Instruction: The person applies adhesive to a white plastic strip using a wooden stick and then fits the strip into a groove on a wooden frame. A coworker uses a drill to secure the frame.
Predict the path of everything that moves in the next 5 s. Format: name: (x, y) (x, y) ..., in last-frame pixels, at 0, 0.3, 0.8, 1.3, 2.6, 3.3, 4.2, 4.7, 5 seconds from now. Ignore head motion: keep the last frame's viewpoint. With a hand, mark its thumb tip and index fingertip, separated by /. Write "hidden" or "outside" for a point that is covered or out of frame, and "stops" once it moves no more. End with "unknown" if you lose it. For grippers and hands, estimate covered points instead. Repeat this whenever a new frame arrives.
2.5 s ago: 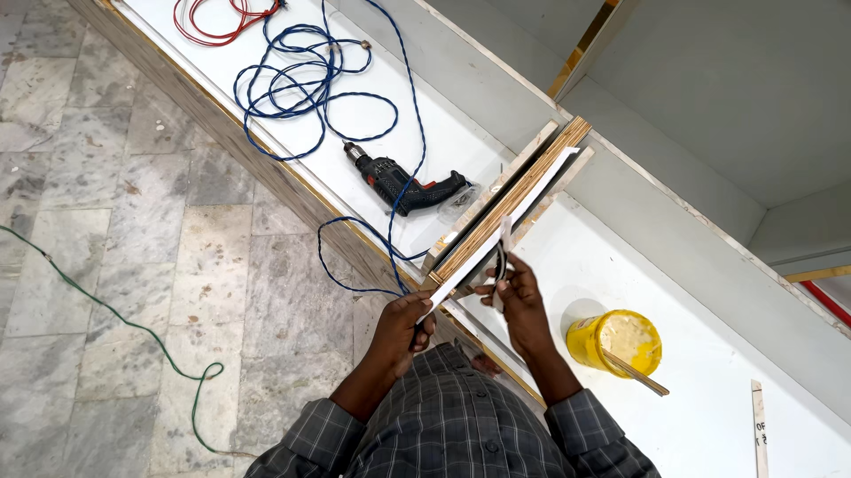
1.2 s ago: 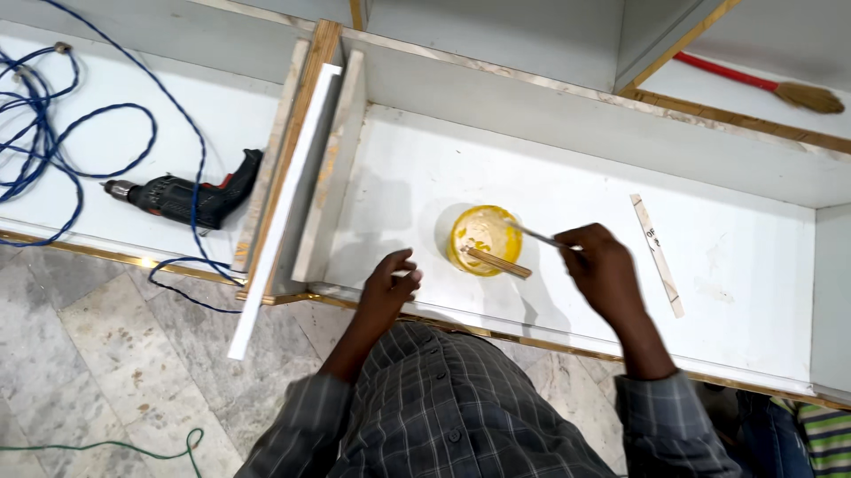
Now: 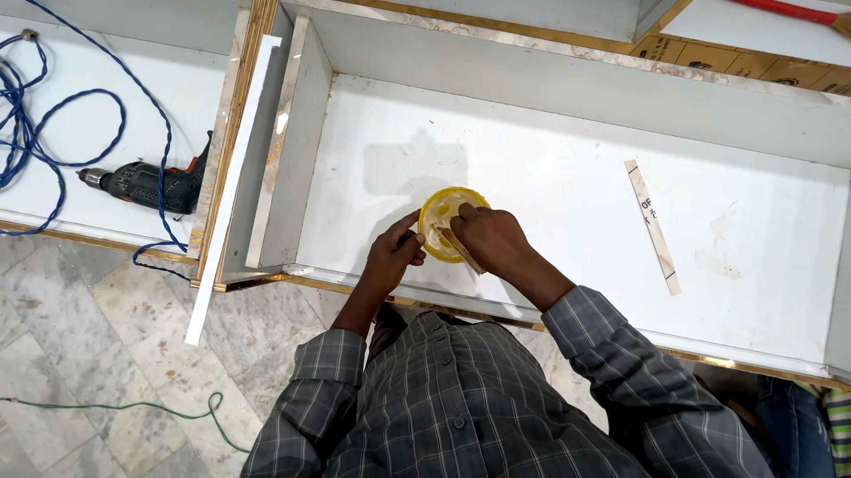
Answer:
black-and-white glue spreader: (452, 219) (449, 215) (448, 216) (447, 216) hidden (431, 230) (438, 223) (518, 210) (506, 194)
left hand: (422, 237)/(419, 212) (423, 236)/(421, 213) (423, 237)/(422, 213) (423, 236)/(422, 213) (423, 235)/(420, 215) (422, 234)/(421, 215) (419, 231)/(417, 217) (392, 258)/(398, 247) (306, 305)/(315, 292)
right hand: (464, 236)/(465, 229) (465, 232)/(463, 226) (463, 228)/(464, 218) (459, 231)/(458, 222) (460, 235)/(456, 232) (451, 234)/(438, 227) (449, 217)/(451, 215) (545, 208)/(538, 207) (525, 213)/(521, 209)

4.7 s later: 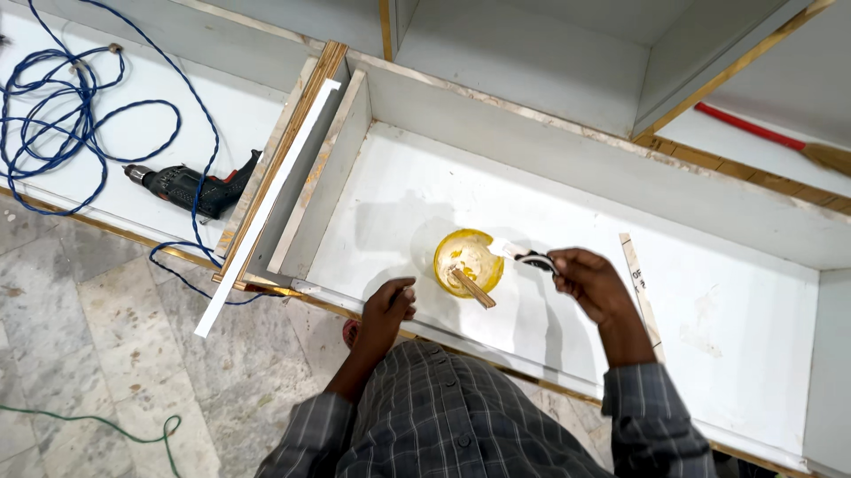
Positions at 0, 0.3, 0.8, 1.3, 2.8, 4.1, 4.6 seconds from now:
long white plastic strip: (266, 207) (266, 207) (283, 205) (291, 209) (297, 207) (280, 214) (279, 219)
black-and-white glue spreader: (531, 260) (526, 244) (309, 301) (272, 285) (276, 323) (272, 287) (257, 259)
left hand: (409, 291)/(413, 282) (326, 327)/(335, 316) (197, 341)/(206, 328) (192, 340)/(216, 326) (200, 335)/(220, 316) (175, 342)/(195, 325) (176, 347)/(197, 329)
right hand: (556, 261)/(549, 259) (543, 263)/(539, 258) (332, 319)/(328, 308) (287, 315)/(283, 291) (293, 332)/(291, 321) (284, 309)/(286, 297) (273, 290)/(267, 262)

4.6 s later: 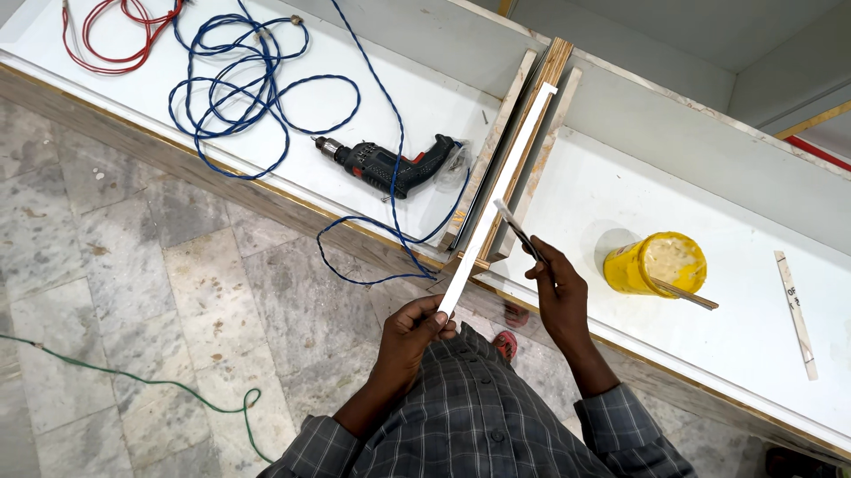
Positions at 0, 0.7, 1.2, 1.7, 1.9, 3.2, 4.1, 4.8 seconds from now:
black-and-white glue spreader: (521, 235) (506, 270) (494, 279) (517, 230) (504, 242) (521, 212) (513, 242) (507, 236)
right hand: (537, 266)/(534, 238) (533, 299)/(519, 276) (518, 299)/(505, 278) (524, 258)/(521, 232) (513, 271)/(506, 243) (536, 239)/(528, 214) (526, 273)/(518, 246) (529, 264)/(515, 242)

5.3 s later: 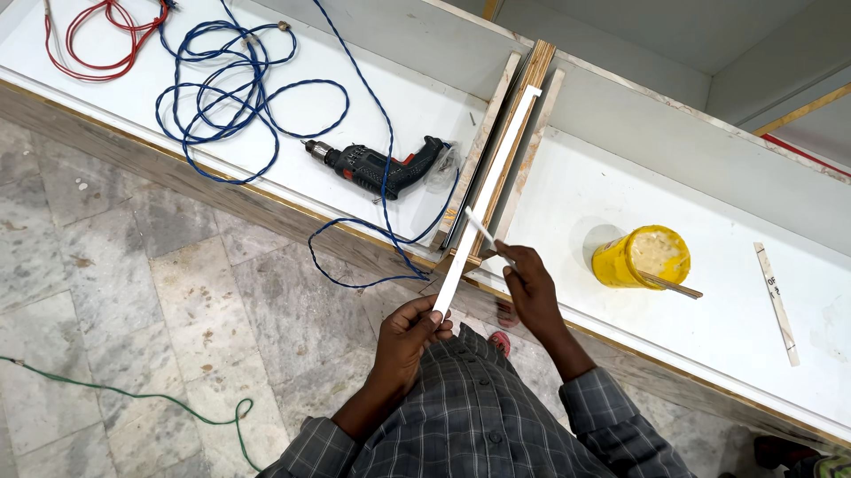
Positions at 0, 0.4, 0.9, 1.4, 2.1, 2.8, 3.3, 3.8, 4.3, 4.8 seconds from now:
black-and-white glue spreader: (491, 240) (488, 277) (497, 242) (496, 234) (500, 239) (487, 249) (520, 271) (478, 284) (480, 292) (508, 286)
right hand: (504, 268)/(496, 241) (515, 307)/(496, 280) (529, 265)/(504, 244) (518, 260)/(502, 241) (519, 266)/(507, 247) (503, 274)/(495, 253) (536, 294)/(521, 275) (504, 311)/(487, 288) (494, 319)/(483, 291) (535, 309)/(517, 289)

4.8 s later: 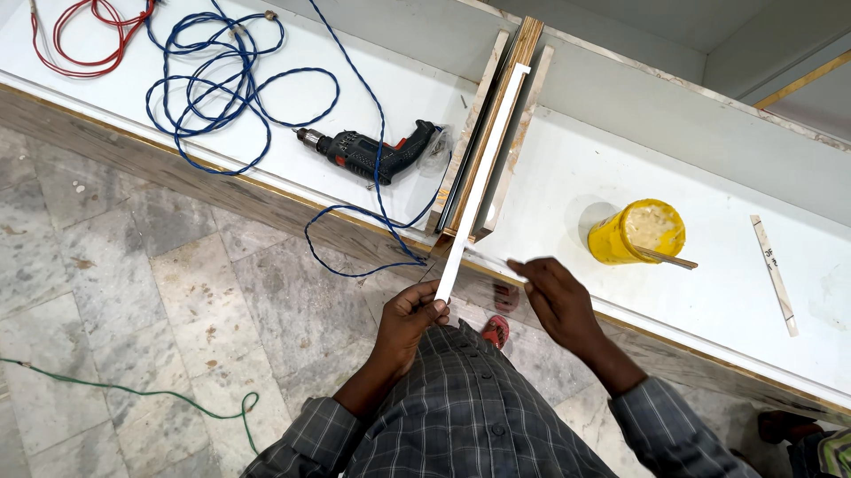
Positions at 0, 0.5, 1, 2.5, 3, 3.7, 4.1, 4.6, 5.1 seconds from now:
long white plastic strip: (481, 185) (477, 182) (478, 182) (481, 188) (484, 190) (490, 198) (496, 198) (499, 215) (512, 214)
black-and-white glue spreader: (503, 263) (466, 290) (479, 304) (479, 289) (484, 297) (520, 291) (534, 297) (549, 327) (560, 346)
left hand: (441, 302)/(445, 284) (441, 302)/(445, 285) (443, 302)/(446, 283) (450, 308)/(453, 291) (453, 309)/(457, 294) (475, 318)/(472, 305) (483, 326)/(484, 315) (479, 238)/(498, 242) (501, 233)/(516, 228)
right hand: (529, 285)/(511, 265) (494, 308)/(474, 287) (505, 326)/(488, 302) (499, 312)/(486, 287) (498, 323)/(487, 295) (498, 315)/(496, 318) (494, 320)/(505, 322) (503, 349)/(516, 350) (515, 366)/(526, 373)

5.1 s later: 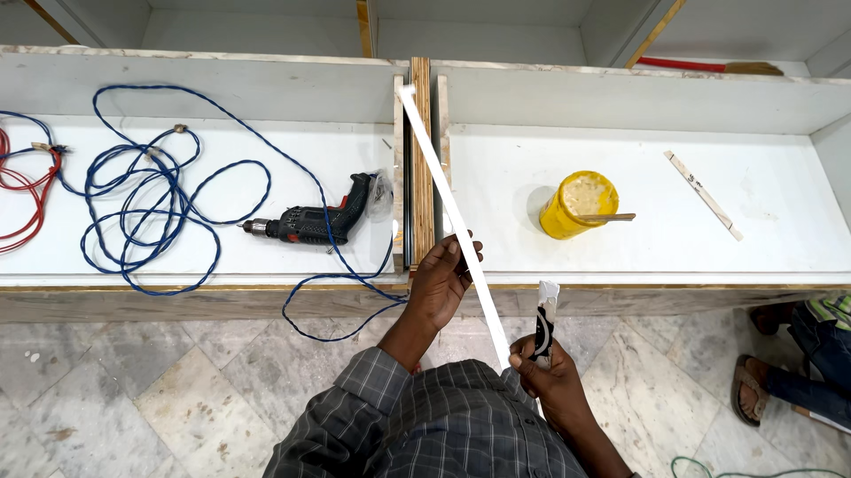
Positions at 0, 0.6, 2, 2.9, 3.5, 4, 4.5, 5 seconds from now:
long white plastic strip: (459, 226) (485, 185) (485, 149) (480, 133) (474, 134) (445, 143) (417, 157) (435, 147)
black-and-white glue spreader: (545, 325) (568, 318) (603, 271) (562, 304) (569, 318) (554, 308) (562, 270) (536, 295)
left hand: (455, 246)/(467, 236) (479, 256)/(490, 232) (480, 201)/(488, 172) (476, 158)/(490, 121) (474, 169)/(488, 120) (447, 172)/(456, 125) (416, 178)/(431, 140) (436, 169)/(454, 144)
right hand: (514, 359)/(526, 361) (557, 347)/(543, 345) (604, 289)/(594, 257) (575, 324)/(569, 301) (605, 319)/(588, 323) (581, 310)/(568, 309) (584, 299)/(570, 274) (559, 306)/(544, 285)

